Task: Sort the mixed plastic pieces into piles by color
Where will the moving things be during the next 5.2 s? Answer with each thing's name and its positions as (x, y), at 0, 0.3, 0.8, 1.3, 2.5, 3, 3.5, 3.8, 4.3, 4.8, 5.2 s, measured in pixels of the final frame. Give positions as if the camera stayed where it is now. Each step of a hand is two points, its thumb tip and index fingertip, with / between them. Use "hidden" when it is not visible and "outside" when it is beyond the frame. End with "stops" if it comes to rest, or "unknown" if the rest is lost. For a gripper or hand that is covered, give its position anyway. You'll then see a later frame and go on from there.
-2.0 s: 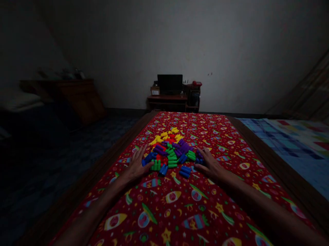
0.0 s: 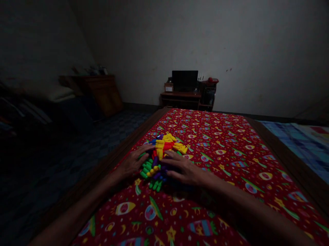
pile of colorful plastic pieces: (161, 159) (166, 163) (168, 158) (160, 156) (169, 149) (168, 151) (167, 150) (169, 150) (188, 157) (185, 155) (198, 155)
left hand: (149, 155)/(156, 147) (159, 183)/(155, 154) (159, 153)/(159, 139) (154, 129)/(160, 129) (169, 174)/(173, 158) (140, 141)/(144, 137) (139, 139)/(144, 139) (158, 130)/(162, 134) (195, 142)/(199, 139) (176, 183)/(169, 151) (210, 170)/(206, 144)
right hand: (170, 172)/(162, 159) (167, 141)/(167, 136) (182, 171)/(176, 154) (169, 170)/(164, 153) (207, 161)/(204, 156) (254, 162)/(253, 159) stops

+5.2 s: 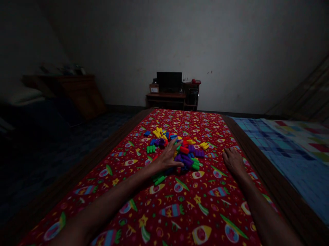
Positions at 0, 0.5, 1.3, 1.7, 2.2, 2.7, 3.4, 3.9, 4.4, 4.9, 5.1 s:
pile of colorful plastic pieces: (177, 152) (176, 154) (182, 157) (187, 153) (188, 155) (188, 156) (186, 155) (186, 155) (183, 154) stops
yellow plastic piece: hidden hidden hidden hidden hidden hidden hidden hidden (207, 146) (203, 139) (210, 135)
left hand: (183, 163)/(181, 141) (165, 130)/(165, 130) (161, 193)/(160, 159) (175, 160)/(175, 143) (175, 138)/(176, 132) (191, 132)/(194, 134) (140, 142)/(141, 137) (140, 155)/(142, 147) (182, 172)/(180, 148) (162, 152)/(163, 146) (162, 153)/(163, 146)
right hand: (224, 152)/(224, 149) (224, 152)/(223, 150) (224, 152)/(224, 150) (224, 152)/(224, 150) (223, 152)/(223, 149) (224, 152)/(223, 149) (227, 154)/(227, 148) (227, 159)/(226, 154) (195, 160)/(193, 150) (203, 140)/(204, 144) (212, 137)/(212, 140)

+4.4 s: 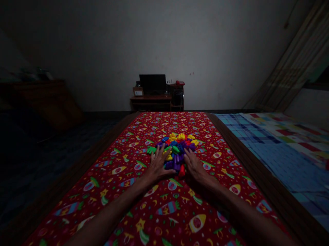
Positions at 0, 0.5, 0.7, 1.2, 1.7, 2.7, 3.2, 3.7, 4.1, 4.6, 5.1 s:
yellow plastic piece: (195, 142) (191, 136) (197, 132) (202, 130) stops
yellow plastic piece: hidden (195, 143) (195, 143) (194, 141) (198, 139) (206, 135) (206, 135) hidden hidden hidden hidden
yellow plastic piece: hidden (182, 137) (182, 137) (182, 137) (182, 137) (180, 139) (188, 132) (195, 133) (201, 134) (209, 136) (209, 136)
yellow plastic piece: hidden hidden hidden hidden hidden hidden hidden (188, 143) (188, 143) (190, 142) (214, 133)
left hand: (175, 170)/(171, 148) (153, 155)/(154, 149) stops
right hand: (185, 158)/(183, 149) (192, 138)/(193, 141) (199, 134)/(200, 137) (193, 143)/(193, 143) (204, 130)/(204, 129) (180, 140)/(177, 140) (188, 134)/(187, 131) (203, 135)/(203, 133) (197, 131)/(198, 130) (188, 143)/(186, 141) (213, 132)/(212, 131)

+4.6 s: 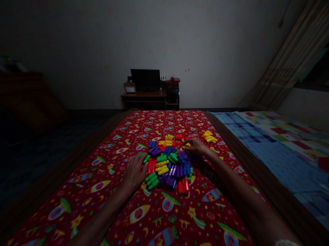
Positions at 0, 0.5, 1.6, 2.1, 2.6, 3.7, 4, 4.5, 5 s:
yellow plastic piece: (187, 146) (213, 134) hidden hidden hidden hidden hidden hidden hidden
yellow plastic piece: (169, 137) (169, 137) (169, 137) (173, 136) (207, 134) hidden hidden hidden hidden
yellow plastic piece: (166, 143) (166, 143) (166, 143) (166, 143) (166, 143) (207, 135) hidden hidden hidden
yellow plastic piece: (162, 163) (162, 163) (162, 163) (162, 163) (162, 163) (162, 163) (162, 163) (162, 163) (186, 152)
right hand: (185, 147)/(183, 145) (213, 134)/(211, 133) (200, 138)/(199, 137) (176, 137)/(171, 134) (208, 136)/(204, 133) (214, 139)/(208, 134) (215, 133)/(211, 130) (187, 139)/(184, 142) unknown

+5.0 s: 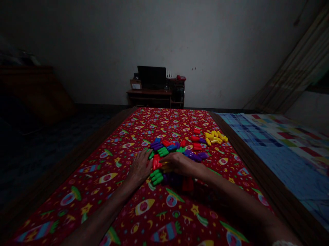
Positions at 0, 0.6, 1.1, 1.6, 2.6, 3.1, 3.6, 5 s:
pile of colorful plastic pieces: (171, 160) (171, 160) (171, 160) (171, 160) (171, 160) (171, 160) (174, 163) (166, 170)
yellow plastic piece: (190, 151) (216, 141) (217, 142) (217, 142) hidden hidden hidden hidden
yellow plastic piece: (167, 168) (167, 168) (167, 168) (192, 153) (222, 135) (221, 140) hidden hidden
left hand: (150, 159)/(153, 151) (151, 159)/(153, 151) (151, 159)/(153, 151) (151, 159)/(152, 151) (151, 159)/(152, 151) (150, 159)/(152, 151) (151, 159)/(152, 151) (145, 153)/(148, 145)

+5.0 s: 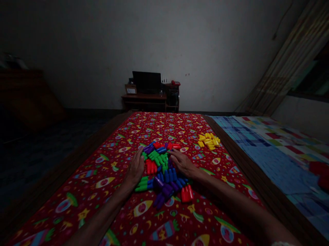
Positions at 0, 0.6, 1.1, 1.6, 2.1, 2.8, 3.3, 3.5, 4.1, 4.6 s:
pile of colorful plastic pieces: (163, 171) (168, 171) (162, 162) (163, 162) (164, 162) (160, 163) stops
purple plastic piece: hidden hidden hidden hidden (173, 147) (187, 141) (190, 140) (190, 140) (185, 139) (180, 139)
red plastic piece: hidden hidden hidden (176, 168) (176, 168) (176, 168) (176, 168) (175, 172) (180, 178) (180, 178)
left hand: (143, 156)/(145, 149) (166, 175)/(169, 160) (177, 183)/(185, 177) (151, 152)/(156, 146) (156, 155)/(157, 146) (148, 150)/(148, 147) (138, 152)/(143, 148) stops
right hand: (172, 155)/(167, 152) (179, 142)/(175, 142) (178, 147)/(174, 144) (177, 151)/(172, 149) (176, 149)/(173, 149) (189, 138)/(188, 139) (179, 157)/(175, 157) (176, 156)/(179, 158) (180, 144)/(179, 148) (182, 141)/(178, 138)

